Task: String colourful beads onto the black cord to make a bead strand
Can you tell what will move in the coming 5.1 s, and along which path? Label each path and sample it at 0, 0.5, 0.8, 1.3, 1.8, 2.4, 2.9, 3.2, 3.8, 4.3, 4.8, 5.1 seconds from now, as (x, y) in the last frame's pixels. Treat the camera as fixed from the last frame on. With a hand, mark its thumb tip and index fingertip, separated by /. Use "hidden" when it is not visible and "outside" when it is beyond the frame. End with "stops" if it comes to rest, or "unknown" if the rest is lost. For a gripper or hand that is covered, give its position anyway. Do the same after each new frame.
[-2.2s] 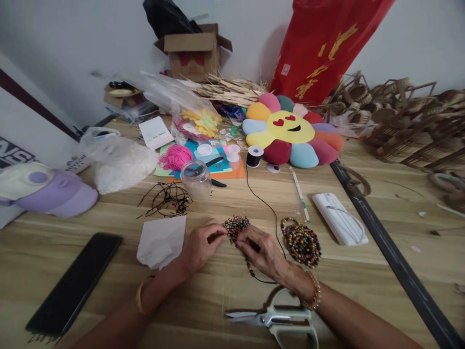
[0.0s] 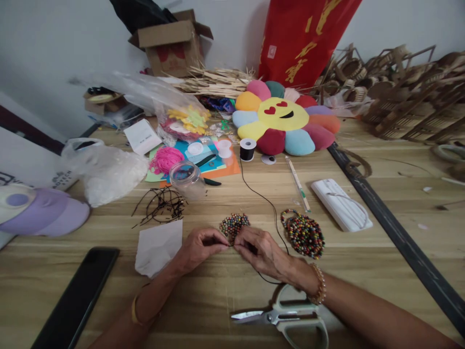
black cord with strung beads: (258, 274) (257, 274) (257, 274) (258, 275) (258, 275) (259, 276) (260, 280) (248, 271) (248, 273) (251, 276) (250, 270) (251, 271)
left hand: (227, 247)/(228, 247) (226, 248)/(227, 247) (228, 248)/(226, 248) (228, 250)/(226, 249) (228, 250)/(226, 249) (230, 253)/(226, 252) (231, 251)/(226, 253) (228, 252)/(224, 253) (230, 252)/(225, 253) (229, 251)/(224, 251) (226, 243)/(223, 245) (217, 230)/(220, 231)
right hand: (237, 245)/(238, 252) (237, 245)/(238, 252) (237, 246)/(237, 252) (235, 247)/(235, 253) (235, 251)/(234, 256) (232, 256)/(233, 255) (233, 258)/(232, 261) (237, 273)/(250, 269) (232, 262)/(232, 257) (232, 269)/(231, 256) (234, 252)/(233, 258) (233, 252)/(234, 259)

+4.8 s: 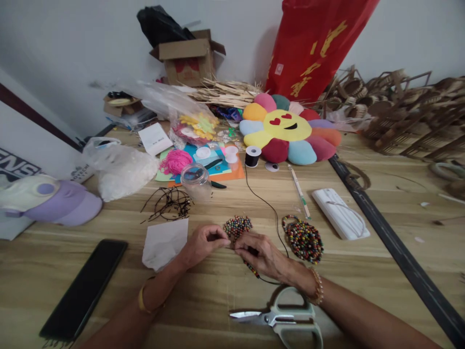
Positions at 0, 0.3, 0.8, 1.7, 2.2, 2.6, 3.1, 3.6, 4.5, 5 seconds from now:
small bead: hidden hidden hidden (229, 236) (231, 239) (232, 240) (233, 242) (233, 246) hidden hidden
left hand: (230, 242)/(227, 244) (222, 229)/(225, 231) (225, 234)/(230, 234) (229, 239)/(229, 237) (229, 243)/(230, 241) (231, 244)/(231, 241) (232, 247)/(233, 244) (232, 249)/(230, 247) (232, 248)/(228, 250) (236, 251)/(234, 252)
right hand: (237, 250)/(236, 256) (237, 250)/(237, 257) (236, 250)/(238, 257) (243, 246)/(244, 251) (242, 247)/(243, 253) (241, 248)/(242, 253) (241, 247)/(243, 254) (239, 249)/(241, 255) (242, 253)/(249, 256) (236, 259)/(238, 251)

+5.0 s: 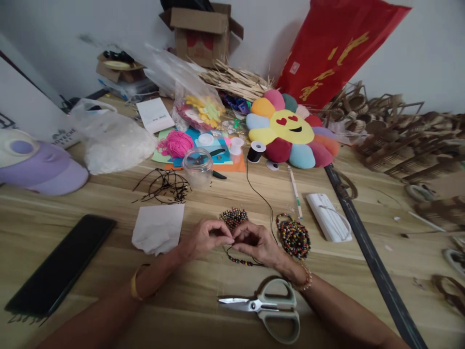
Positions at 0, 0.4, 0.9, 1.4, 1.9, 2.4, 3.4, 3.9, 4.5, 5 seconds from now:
black cord with strung beads: (240, 262) (241, 263) (243, 260) (243, 259) (243, 260) (244, 258) (248, 256) stops
left hand: (233, 240)/(230, 242) (234, 240)/(231, 241) (231, 233)/(227, 236) (218, 214)/(218, 217) (220, 218)/(224, 218) (221, 219)/(225, 221) (225, 226)/(227, 226) (226, 230)/(228, 229) stops
right hand: (233, 248)/(234, 241) (233, 249)/(235, 242) (234, 244)/(237, 242) (236, 233)/(238, 240) (236, 235)/(238, 240) (237, 235)/(239, 240) stops

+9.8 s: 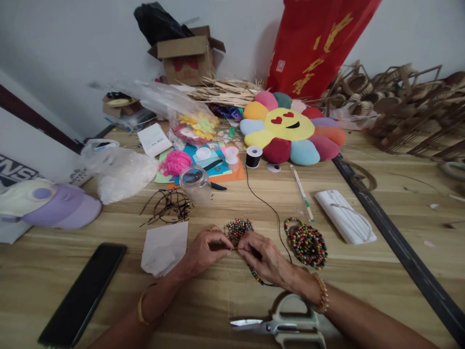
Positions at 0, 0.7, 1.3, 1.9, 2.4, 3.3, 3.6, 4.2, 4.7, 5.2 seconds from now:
small bead: hidden hidden hidden hidden hidden hidden (227, 241) (231, 249) stops
left hand: (232, 252)/(232, 250) (234, 255)/(230, 254) (234, 260)/(235, 257) (231, 257)/(237, 255) (232, 250)/(236, 249) (223, 235)/(226, 236) (227, 244)/(227, 242) (234, 256)/(229, 250) stops
right hand: (242, 250)/(241, 257) (237, 256)/(240, 257) (239, 263)/(238, 259) (238, 263)/(240, 261) (239, 257)/(240, 260) (239, 252)/(242, 256) (240, 251)/(244, 256) (240, 256)/(244, 259) stops

